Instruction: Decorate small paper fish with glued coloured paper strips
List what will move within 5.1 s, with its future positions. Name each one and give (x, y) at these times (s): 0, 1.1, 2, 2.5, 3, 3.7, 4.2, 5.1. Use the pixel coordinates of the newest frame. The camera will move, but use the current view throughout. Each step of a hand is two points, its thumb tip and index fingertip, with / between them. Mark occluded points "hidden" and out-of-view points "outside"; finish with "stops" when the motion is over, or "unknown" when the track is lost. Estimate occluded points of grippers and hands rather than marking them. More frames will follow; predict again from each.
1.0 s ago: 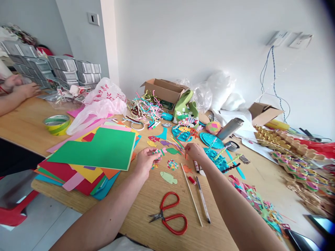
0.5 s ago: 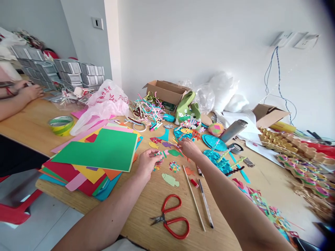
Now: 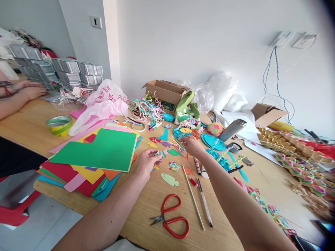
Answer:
long yellow paper strip: hidden hidden hidden hidden hidden (184, 136) (192, 133) (179, 149)
right hand: (183, 143)/(180, 142) (184, 143)/(183, 145) (190, 152)/(190, 148) (179, 142)/(178, 144) (173, 142)/(174, 141) (189, 132)/(187, 134) (201, 128)/(200, 130) (180, 149)/(181, 152)

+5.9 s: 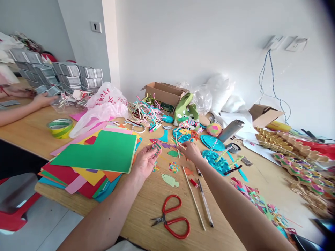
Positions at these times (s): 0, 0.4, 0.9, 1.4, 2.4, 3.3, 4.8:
pink paper fish with green stripes: (157, 148) (158, 149) (159, 148) (159, 149) (167, 157) (169, 158) (171, 163)
long yellow paper strip: (163, 159) (155, 164) (157, 169) (156, 167) (175, 174) (174, 184) (229, 230)
left hand: (158, 148)/(155, 147) (160, 149)/(157, 147) (160, 150)/(157, 148) (162, 151)/(158, 149) (165, 160)/(165, 155) (167, 162)/(167, 156) (168, 166)/(170, 159)
right hand: (178, 147)/(182, 147) (180, 147)/(181, 145) (182, 148)/(179, 146) (154, 163)/(158, 160) (173, 171)/(173, 177) (168, 176)/(171, 181) (229, 202)/(224, 201)

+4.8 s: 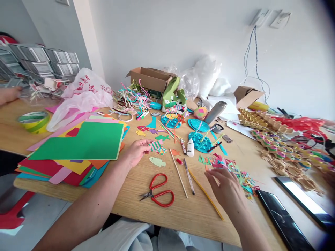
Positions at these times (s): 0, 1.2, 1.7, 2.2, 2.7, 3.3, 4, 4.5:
pink paper fish with green stripes: (156, 146) (159, 151) stops
white glue bottle: (191, 147) (184, 146) (183, 153) (173, 159) stops
left hand: (153, 148)/(155, 142) (158, 152)/(158, 149) (158, 153)/(158, 148) (160, 154)/(160, 149) (160, 155)/(160, 149) (158, 155)/(160, 149) stops
right hand: (207, 172)/(204, 172) (183, 148)/(185, 142) (178, 154)/(182, 150) (166, 161)/(171, 154) stops

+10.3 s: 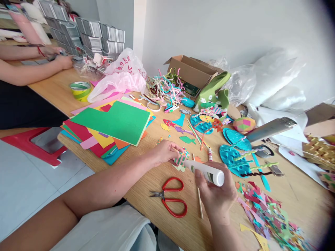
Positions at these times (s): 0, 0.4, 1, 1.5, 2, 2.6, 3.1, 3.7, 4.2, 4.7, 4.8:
pink paper fish with green stripes: (181, 159) (180, 158) (181, 158) (181, 159) (182, 159) (183, 158) (183, 159) (183, 160) (182, 152) stops
white glue bottle: (207, 173) (208, 172) (207, 172) (215, 171) (214, 171) (213, 172) (214, 172) (215, 171) (266, 166) (228, 158) (224, 158)
left hand: (182, 158)/(185, 154) (181, 157)/(185, 153) (182, 157)/(185, 153) (186, 157)/(183, 153) (187, 157)/(184, 154) (186, 157)/(184, 153) (186, 156)/(184, 153) (187, 157)/(184, 154) (181, 151)/(181, 147) (182, 150)/(181, 145) (181, 148)/(181, 144)
right hand: (196, 168)/(205, 167) (197, 167)/(206, 167) (197, 168)/(204, 168) (205, 167)/(213, 168) (204, 166)/(212, 167) (204, 167)/(210, 168) (205, 167)/(211, 168) (206, 166)/(212, 168) (276, 167)/(274, 170) (226, 159)/(232, 159) (221, 158)/(227, 158)

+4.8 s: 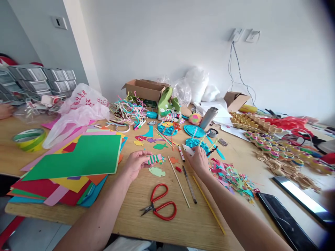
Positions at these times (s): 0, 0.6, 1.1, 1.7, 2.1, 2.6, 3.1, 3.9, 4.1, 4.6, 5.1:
pink paper fish with green stripes: (154, 159) (151, 156) (142, 177) (144, 179) (145, 181) (144, 182) (145, 181) (146, 184) stops
wooden stick: (178, 181) (179, 181) (186, 197) (188, 178) (181, 187) (179, 187) (181, 188) (178, 192) (176, 191) (178, 192) (171, 194)
left hand: (153, 158)/(153, 154) (150, 155)/(149, 151) (142, 176)/(141, 170) (143, 179)/(143, 173) (145, 180)/(145, 174) (144, 180)/(144, 174) (144, 181)/(145, 175) (146, 182)/(147, 176) stops
right hand: (187, 151)/(191, 149) (177, 173)/(178, 177) (178, 178)/(176, 174) (173, 177)/(168, 176) (163, 183)/(160, 184) (163, 184)/(158, 184) (165, 185)/(161, 186) (162, 188)/(158, 189) (161, 188)/(156, 189) (163, 191)/(159, 193) (158, 191)/(154, 192)

